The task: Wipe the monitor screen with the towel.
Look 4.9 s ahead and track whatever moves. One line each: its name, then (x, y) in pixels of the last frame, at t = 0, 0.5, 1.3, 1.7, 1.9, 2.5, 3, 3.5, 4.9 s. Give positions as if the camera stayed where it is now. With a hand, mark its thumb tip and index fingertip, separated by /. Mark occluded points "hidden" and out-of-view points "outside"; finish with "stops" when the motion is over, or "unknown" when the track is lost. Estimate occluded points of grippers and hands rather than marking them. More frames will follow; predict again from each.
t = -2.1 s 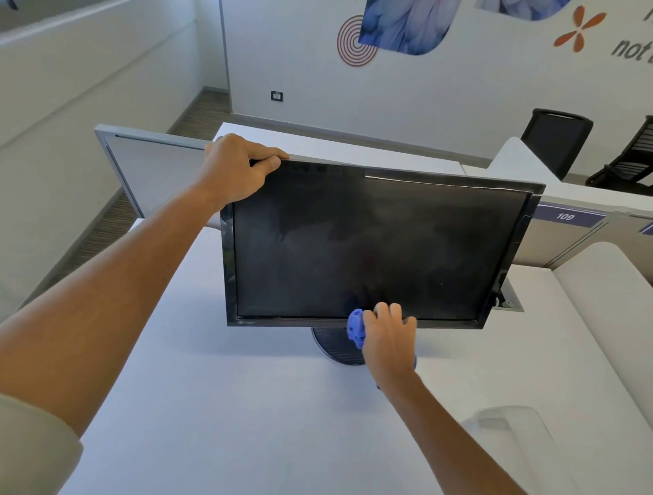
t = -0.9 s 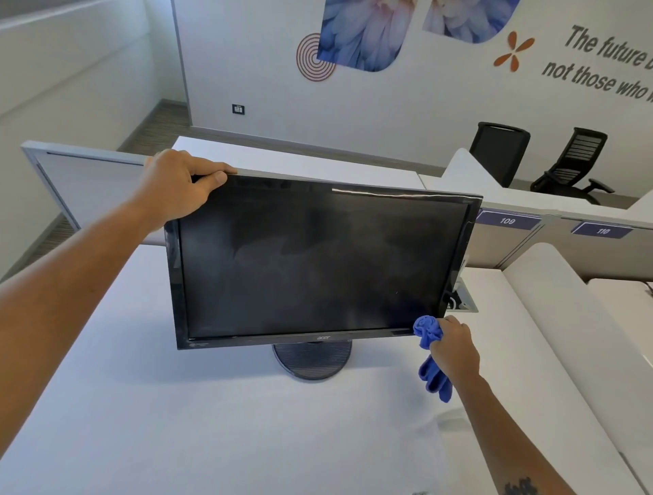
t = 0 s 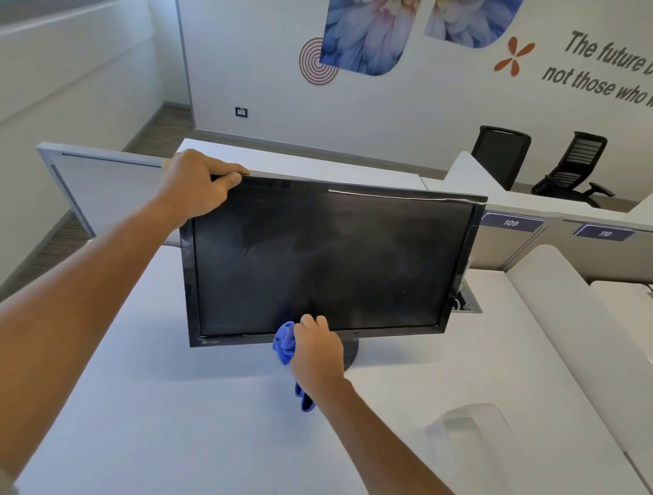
blue microfiber towel: (288, 350) (221, 355) (196, 376) (212, 369) (230, 366) (333, 347) (427, 342) (430, 344) (344, 358)
right hand: (296, 348)/(295, 334) (227, 359)/(230, 340) (208, 365)/(191, 350) (191, 379)/(197, 356) (213, 370)/(218, 348) (335, 353)/(344, 328) (428, 348)/(438, 325) (434, 339)/(437, 322) (344, 347)/(347, 332)

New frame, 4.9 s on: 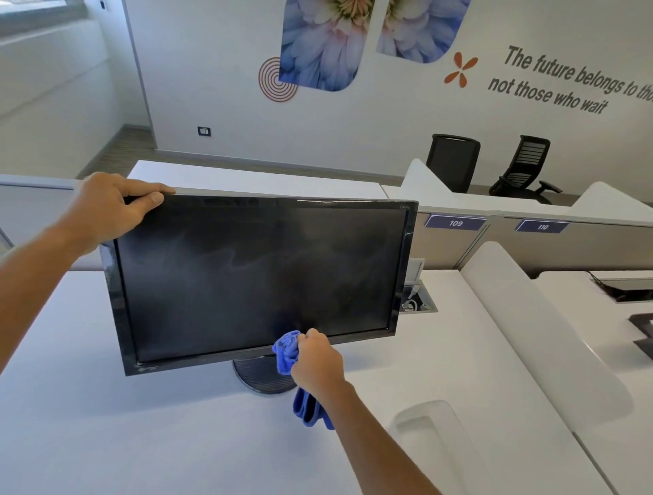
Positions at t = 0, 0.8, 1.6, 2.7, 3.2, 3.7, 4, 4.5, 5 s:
blue microfiber towel: (293, 369) (181, 388) (138, 394) (138, 386) (192, 375) (270, 363) (307, 356) (358, 348) (383, 349)
right hand: (293, 359)/(296, 343) (186, 375)/(186, 360) (147, 389)/(139, 379) (148, 388)/(155, 365) (200, 376)/(205, 354) (277, 361)/(274, 338) (312, 359)/(310, 332) (361, 345)/(359, 324) (382, 347)/(387, 325)

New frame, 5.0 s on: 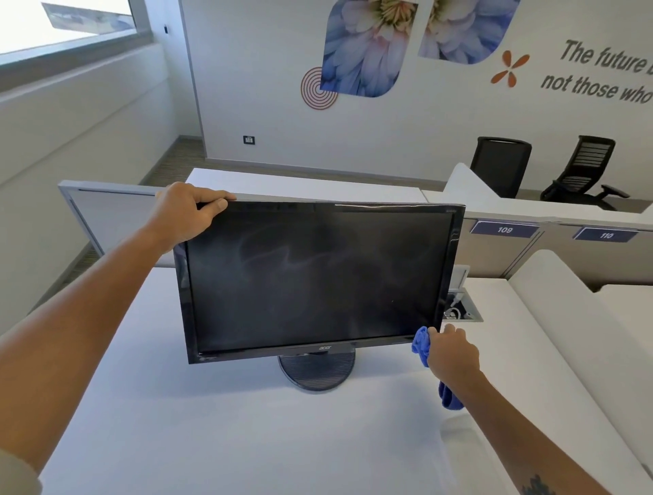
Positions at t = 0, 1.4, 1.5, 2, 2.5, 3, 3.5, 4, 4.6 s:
blue microfiber towel: (426, 355) (390, 366) (403, 357) (385, 264) (302, 267) (385, 331) (324, 243) (203, 275) (248, 363)
left hand: (224, 202)/(232, 196) (223, 205)/(232, 197) (222, 204)/(231, 197) (215, 174)/(235, 199) (194, 155)/(237, 196) (190, 155)/(237, 196) (177, 147)/(238, 196) (177, 148)/(238, 201) (193, 157)/(239, 196)
right hand: (425, 353)/(431, 331) (384, 366)/(387, 350) (393, 355)/(401, 335) (364, 273)/(386, 254) (299, 276)/(310, 244) (370, 354)/(403, 313) (312, 249)/(337, 220) (197, 290)/(201, 262) (255, 353)/(251, 348)

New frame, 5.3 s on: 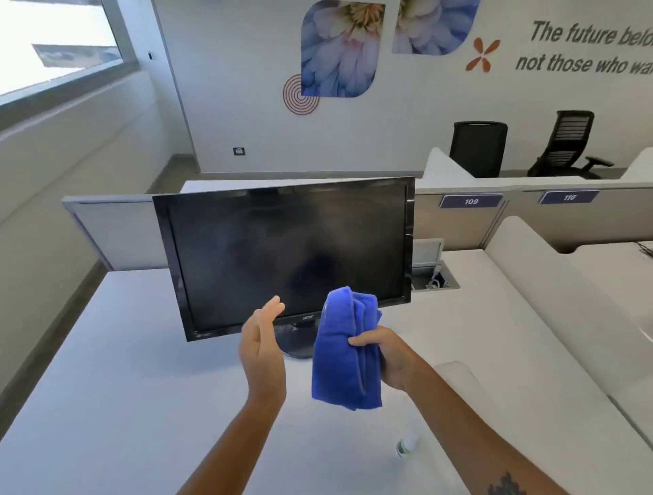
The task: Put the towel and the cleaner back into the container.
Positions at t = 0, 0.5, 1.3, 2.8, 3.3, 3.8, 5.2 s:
blue microfiber towel: (346, 349) (461, 365) (469, 424) (476, 442) stops
small white cleaner spray bottle: (406, 446) (406, 446) (406, 446) (406, 446) (408, 451) (451, 395) hidden
left hand: (267, 317)/(286, 306) (433, 414)/(422, 376) outside/(465, 438) (392, 463)/(357, 413) outside/(316, 448) outside/(315, 449) outside/(316, 445)
right hand: (347, 342)/(342, 336) (450, 351)/(439, 344) (458, 431)/(440, 400) (410, 441)/(412, 407) (407, 458)/(405, 438) (444, 406)/(452, 403) (429, 398)/(444, 369)

